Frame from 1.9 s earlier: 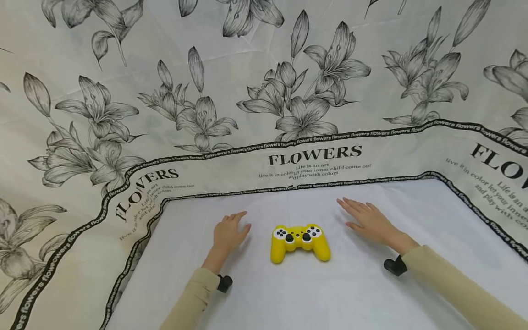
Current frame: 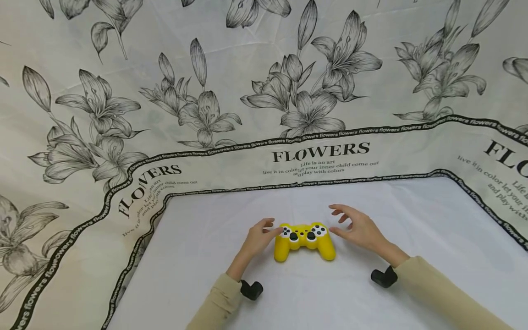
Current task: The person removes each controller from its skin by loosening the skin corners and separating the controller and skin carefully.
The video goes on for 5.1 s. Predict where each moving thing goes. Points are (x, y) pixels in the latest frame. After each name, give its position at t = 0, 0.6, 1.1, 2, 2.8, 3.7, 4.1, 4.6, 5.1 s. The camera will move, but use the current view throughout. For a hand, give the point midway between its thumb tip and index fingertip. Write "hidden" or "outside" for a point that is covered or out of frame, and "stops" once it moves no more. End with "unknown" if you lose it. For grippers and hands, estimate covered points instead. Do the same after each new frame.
left hand: (286, 223) (289, 225) (290, 229) (291, 233) (291, 233) (291, 233) (291, 232) (291, 232) (293, 226)
right hand: (337, 217) (330, 223) (329, 225) (328, 230) (328, 230) (328, 231) (329, 231) (328, 230) (331, 224)

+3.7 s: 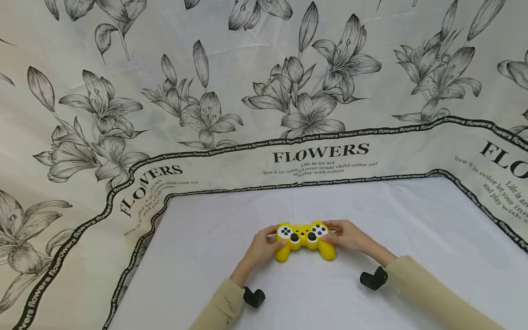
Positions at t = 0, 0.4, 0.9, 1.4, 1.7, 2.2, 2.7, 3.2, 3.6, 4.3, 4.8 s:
white game controller: (304, 234) (303, 234) (303, 234) (304, 227) (305, 225) stops
yellow silicone controller skin: (304, 239) (304, 239) (304, 239) (305, 233) (306, 230) (307, 225) stops
left hand: (291, 233) (291, 232) (292, 232) (293, 225) (294, 224) (294, 220) (295, 222) (295, 220) (295, 220) (293, 212) (297, 217)
right hand: (328, 230) (329, 230) (328, 230) (331, 223) (331, 220) stops

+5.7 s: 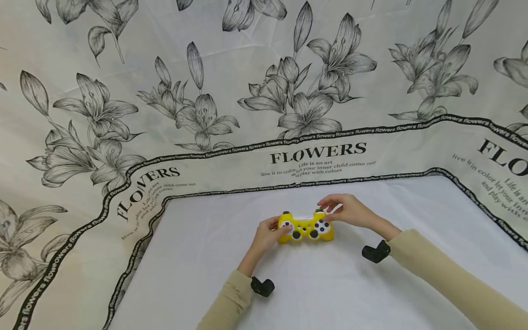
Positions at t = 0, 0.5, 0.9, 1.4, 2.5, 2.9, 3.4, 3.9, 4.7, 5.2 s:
right hand: (328, 212) (320, 215) (319, 216) stops

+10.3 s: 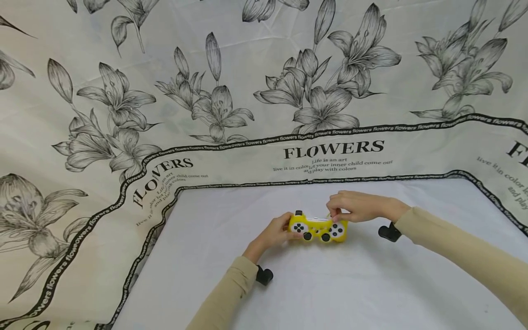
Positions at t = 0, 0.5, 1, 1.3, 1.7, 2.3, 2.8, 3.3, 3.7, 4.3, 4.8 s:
right hand: (342, 221) (343, 219) (342, 218) (344, 221) (349, 223) (353, 226) (351, 225) (349, 225) (350, 226) (353, 230) (354, 233)

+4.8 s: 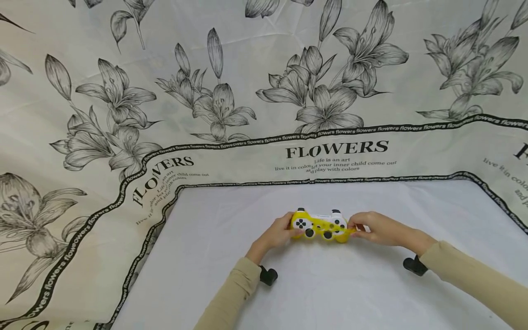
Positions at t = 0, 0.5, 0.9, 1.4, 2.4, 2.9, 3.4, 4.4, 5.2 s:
left hand: (310, 221) (309, 220) (309, 221) (309, 222) (310, 227) (309, 228) (307, 215) (319, 225) (319, 227)
right hand: (357, 234) (358, 238) (356, 236) (355, 229) (347, 220) (347, 221) (347, 222) (348, 223) (344, 227)

